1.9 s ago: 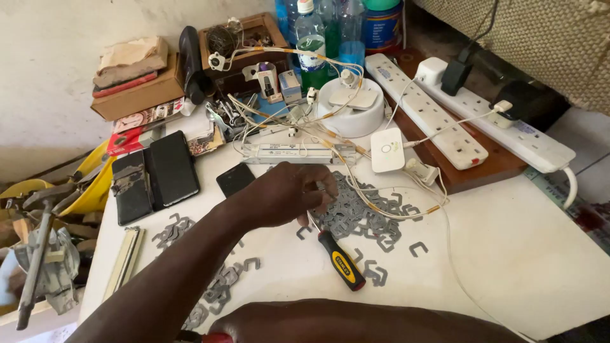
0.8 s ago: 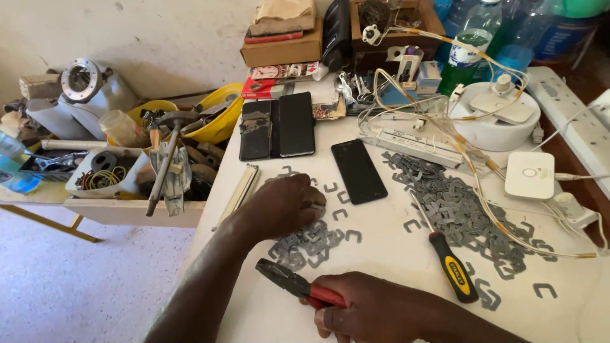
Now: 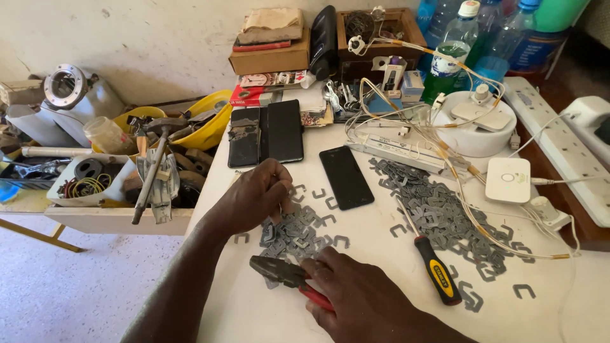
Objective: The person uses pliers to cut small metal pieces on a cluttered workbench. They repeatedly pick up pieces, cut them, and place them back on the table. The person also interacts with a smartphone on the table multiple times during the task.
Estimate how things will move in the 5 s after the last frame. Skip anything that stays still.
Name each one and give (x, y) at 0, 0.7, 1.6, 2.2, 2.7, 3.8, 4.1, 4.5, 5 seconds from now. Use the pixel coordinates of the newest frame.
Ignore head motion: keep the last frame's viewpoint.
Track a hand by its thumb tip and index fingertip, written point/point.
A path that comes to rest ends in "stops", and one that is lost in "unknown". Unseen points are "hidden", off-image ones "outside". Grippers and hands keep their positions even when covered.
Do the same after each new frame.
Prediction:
red-handled pliers: (307, 287) (306, 289) (308, 293) (308, 293) (306, 290) (334, 228) (332, 230) (331, 237) (330, 242)
small grey C-shaped metal piece: (285, 202) (290, 185) (301, 191) (296, 186) (293, 180) (277, 170) (282, 180) (281, 197) (279, 209)
left hand: (287, 185)/(286, 190) (294, 191)/(294, 190) (298, 197)/(303, 191) (292, 191)/(298, 187) (288, 188)/(302, 176) (279, 180)/(288, 164) (286, 190)/(291, 173) (286, 216)/(297, 194) (274, 221)/(285, 215)
right hand: (306, 310)/(302, 266) (297, 313)/(303, 272) (333, 214)/(335, 206) (321, 185)/(360, 160) (312, 332)/(334, 284) (340, 255)/(346, 259) (335, 256)/(333, 243) (343, 261)/(325, 257) (333, 267)/(327, 266)

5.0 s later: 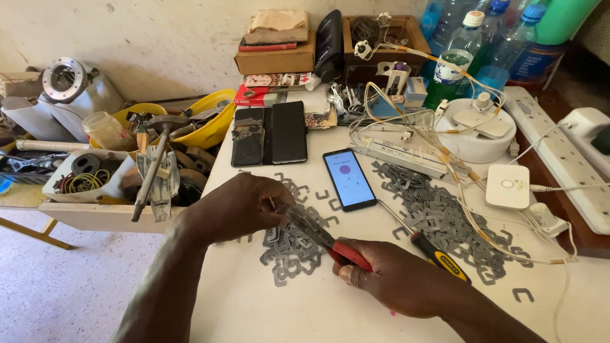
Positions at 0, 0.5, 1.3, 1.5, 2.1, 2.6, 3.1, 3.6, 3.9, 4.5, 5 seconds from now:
red-handled pliers: (333, 244) (332, 245) (328, 251) (328, 251) (339, 229) (339, 225) (333, 231) (323, 241) (319, 248) (329, 261) (330, 259)
small grey C-shaped metal piece: (283, 210) (287, 211) (281, 218) (282, 215) (305, 182) (310, 178) (305, 182) (285, 195) (278, 195) (285, 193) (286, 190)
left hand: (278, 221)/(289, 216) (291, 230)/(296, 207) (285, 240)/(288, 221) (287, 235)/(294, 214) (302, 186)/(300, 193) (309, 185)/(300, 195) (306, 187)/(291, 205) (287, 210)/(284, 202) (281, 209)/(294, 193) (285, 200)/(283, 197) (289, 196)/(287, 185)
right hand: (337, 268)/(330, 267) (338, 269)/(334, 276) (332, 276)/(330, 282) (329, 276)/(336, 284) (336, 252)/(321, 240) (336, 248)/(323, 236) (331, 260)/(322, 258) (326, 265)/(324, 271) (322, 277)/(310, 271) (334, 244)/(336, 220) (362, 194)/(340, 154)

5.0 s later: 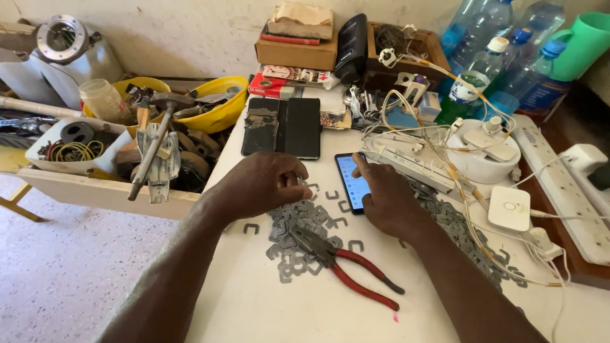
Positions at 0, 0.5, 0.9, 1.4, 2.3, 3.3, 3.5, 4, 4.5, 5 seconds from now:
small grey C-shaped metal piece: (306, 186) (305, 181) (304, 183) (331, 219) (343, 216) (341, 218) (343, 219) (339, 190) (327, 185) (312, 166)
left hand: (310, 192)/(306, 181) (308, 192)/(309, 175) (308, 195)/(313, 182) (325, 223)/(330, 220) (341, 222)/(344, 213) (347, 219)/(341, 220) (348, 221)/(342, 221) (336, 193)/(334, 192) (331, 181)/(326, 181) (314, 179)/(321, 158)
right hand: (374, 199)/(355, 157) (383, 194)/(365, 150) (379, 192)/(358, 151) (341, 224)/(337, 220) (350, 227)/(348, 220) (366, 242)/(367, 235) (364, 246)/(363, 244) (369, 225)/(366, 212) (372, 220)/(362, 172) (360, 292)/(363, 270)

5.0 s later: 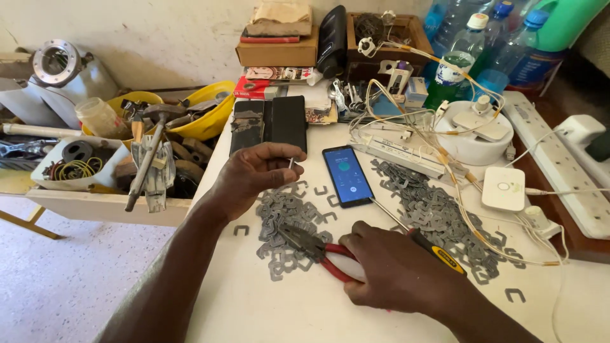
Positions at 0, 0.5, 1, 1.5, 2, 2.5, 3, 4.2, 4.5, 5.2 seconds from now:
red-handled pliers: (327, 253) (343, 201) (328, 216) (323, 218) (321, 224) (328, 236) (321, 254) (326, 258) stops
small grey C-shaped metal piece: (292, 164) (277, 161) (284, 175) (282, 183) (286, 179) (281, 174) (297, 183) (319, 187) (312, 184) (338, 203)
left hand: (294, 176)/(301, 156) (273, 169)/(278, 137) (281, 186)/(289, 154) (279, 193)/(289, 169) (284, 190)/(293, 172) (280, 189)/(287, 167) (299, 190)/(303, 176) (320, 190)/(326, 181) (309, 186)/(324, 177) (335, 210)/(346, 196)
right hand: (348, 286)/(352, 264) (355, 233)/(346, 217) (351, 249)/(351, 245) (343, 250)/(341, 250) (319, 241)/(309, 247) (338, 255)/(327, 241) (328, 285)/(321, 247) (381, 207)/(359, 169) (384, 199)/(363, 158) (351, 205)/(345, 199)

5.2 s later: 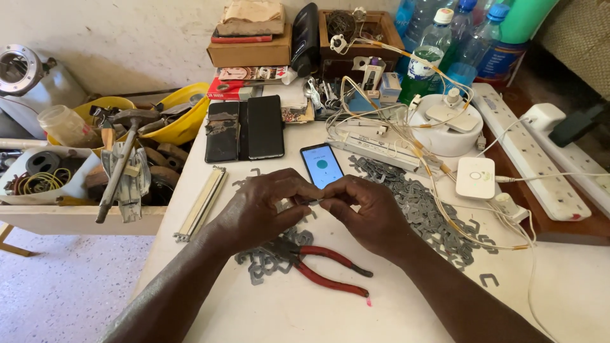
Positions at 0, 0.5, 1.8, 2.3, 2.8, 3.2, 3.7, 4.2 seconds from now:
red-handled pliers: (304, 257) (304, 257) (304, 257) (304, 257) (304, 257) (304, 257) (301, 250) (311, 204)
small grey C-shaped metal piece: (314, 201) (309, 199) (300, 210) (308, 211) (309, 204) (296, 195) (269, 175) (255, 167)
left hand: (311, 208)/(321, 194) (294, 203)/(302, 195) (294, 211)/(295, 208) (301, 220)/(301, 219) (310, 225)/(312, 198) (299, 207)/(301, 187) (271, 183)/(273, 165) (252, 182)/(258, 162)
right hand: (328, 203)/(321, 197) (324, 204)/(319, 197) (310, 217)/(307, 206) (313, 211)/(310, 202) (313, 211)/(321, 201) (306, 234)/(323, 220) (322, 264)/(325, 259) (325, 238)/(312, 226)

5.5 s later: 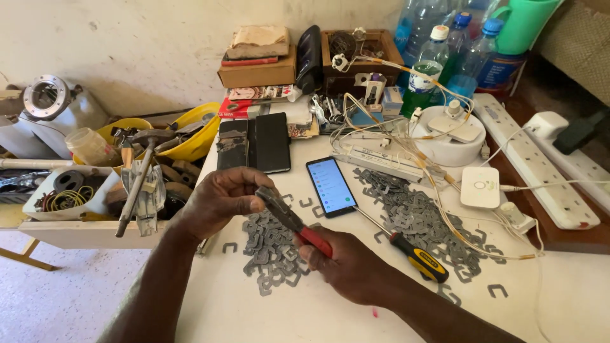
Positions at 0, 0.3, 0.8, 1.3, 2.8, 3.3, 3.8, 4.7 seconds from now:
red-handled pliers: (303, 231) (303, 229) (304, 230) (312, 265) (308, 275) (308, 275) (306, 278) (297, 251)
small grey C-shaped metal piece: (261, 194) (265, 188) (262, 195) (279, 197) hidden hidden hidden hidden
small grey C-shaped metal piece: hidden hidden hidden hidden hidden hidden (311, 243) (278, 186)
left hand: (261, 206)/(271, 192) (260, 203)/(268, 182) (258, 210)/(266, 185) (274, 197)/(271, 198) (299, 218)/(303, 207) (307, 250)/(312, 237) (307, 248)/(319, 240) (273, 187)/(280, 182)
right hand: (303, 249)/(292, 249) (304, 248)/(298, 254) (306, 248)/(296, 247) (324, 294)/(317, 264) (377, 198)/(379, 198) (329, 284)/(332, 257) (332, 302)/(334, 275) (326, 290)/(287, 261)

